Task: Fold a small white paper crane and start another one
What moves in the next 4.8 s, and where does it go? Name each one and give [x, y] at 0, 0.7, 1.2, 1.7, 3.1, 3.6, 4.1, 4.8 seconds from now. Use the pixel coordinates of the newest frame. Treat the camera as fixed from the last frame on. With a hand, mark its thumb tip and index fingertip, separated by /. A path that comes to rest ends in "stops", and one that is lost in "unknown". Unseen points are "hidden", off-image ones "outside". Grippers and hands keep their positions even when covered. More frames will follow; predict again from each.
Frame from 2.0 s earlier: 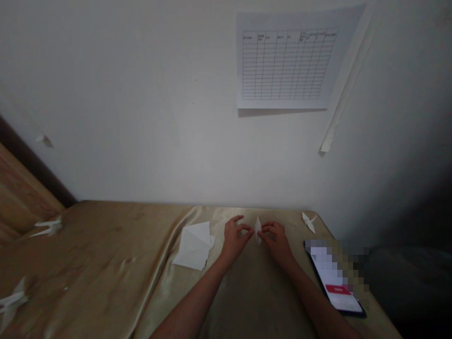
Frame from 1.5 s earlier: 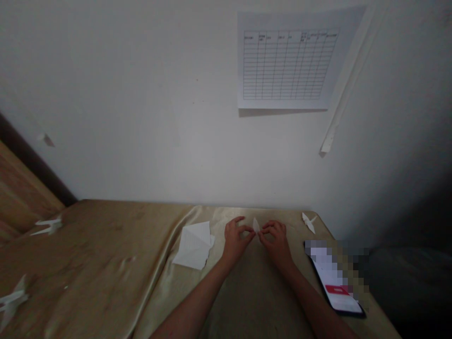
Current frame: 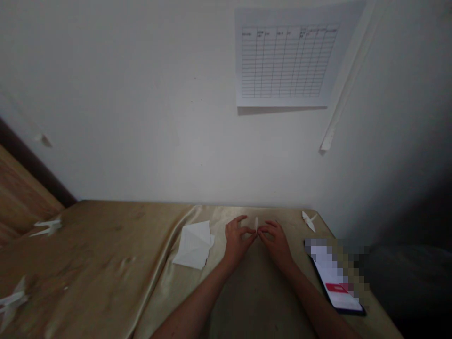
small white half-folded paper crane: [256, 225] [258, 228] [258, 230] [256, 232] [254, 241] stops

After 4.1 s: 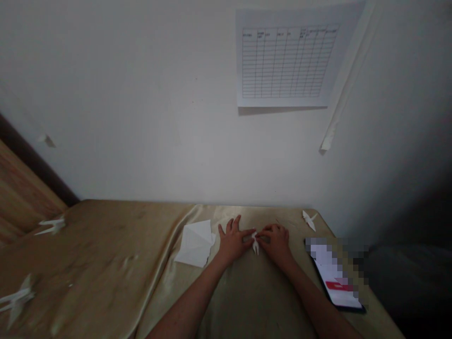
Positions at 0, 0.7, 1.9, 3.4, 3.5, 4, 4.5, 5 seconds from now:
left hand: [254, 241]/[255, 229] [257, 241]/[255, 231] [262, 257]/[255, 229] [257, 257]/[255, 230] [257, 258]/[254, 230] [256, 254]/[252, 235] [254, 246]/[252, 231] [253, 247]/[250, 233]
right hand: [258, 238]/[257, 236] [259, 237]/[257, 236] [258, 236]/[257, 235] [260, 256]/[258, 236] [260, 256]/[258, 236] [261, 246]/[258, 242] stops

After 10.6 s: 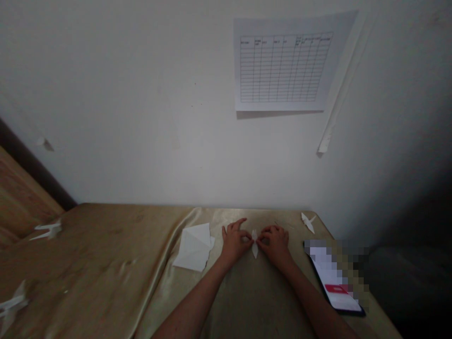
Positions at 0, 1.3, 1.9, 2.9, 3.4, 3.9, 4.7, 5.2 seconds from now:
left hand: [252, 243]/[252, 241] [252, 244]/[251, 238] [252, 243]/[252, 235] [254, 242]/[253, 236] [254, 242]/[253, 236] [253, 241]/[254, 234] [252, 242]/[251, 231] [254, 242]/[253, 237]
right hand: [258, 240]/[258, 241] [258, 240]/[259, 240] [258, 238]/[258, 240] [258, 240]/[258, 239] [258, 240]/[257, 239] [257, 240]/[256, 235] [259, 240]/[257, 231] [258, 240]/[257, 236]

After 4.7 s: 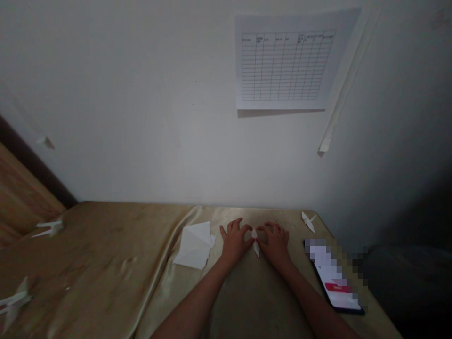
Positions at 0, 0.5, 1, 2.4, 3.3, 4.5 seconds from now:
small white half-folded paper crane: [256, 242] [255, 243] [256, 244] [256, 232] [255, 242] [255, 242]
right hand: [259, 239]/[258, 230] [258, 238]/[257, 234] [258, 239]/[256, 232] [262, 235]/[262, 237] [257, 239]/[254, 239] [257, 238]/[256, 237]

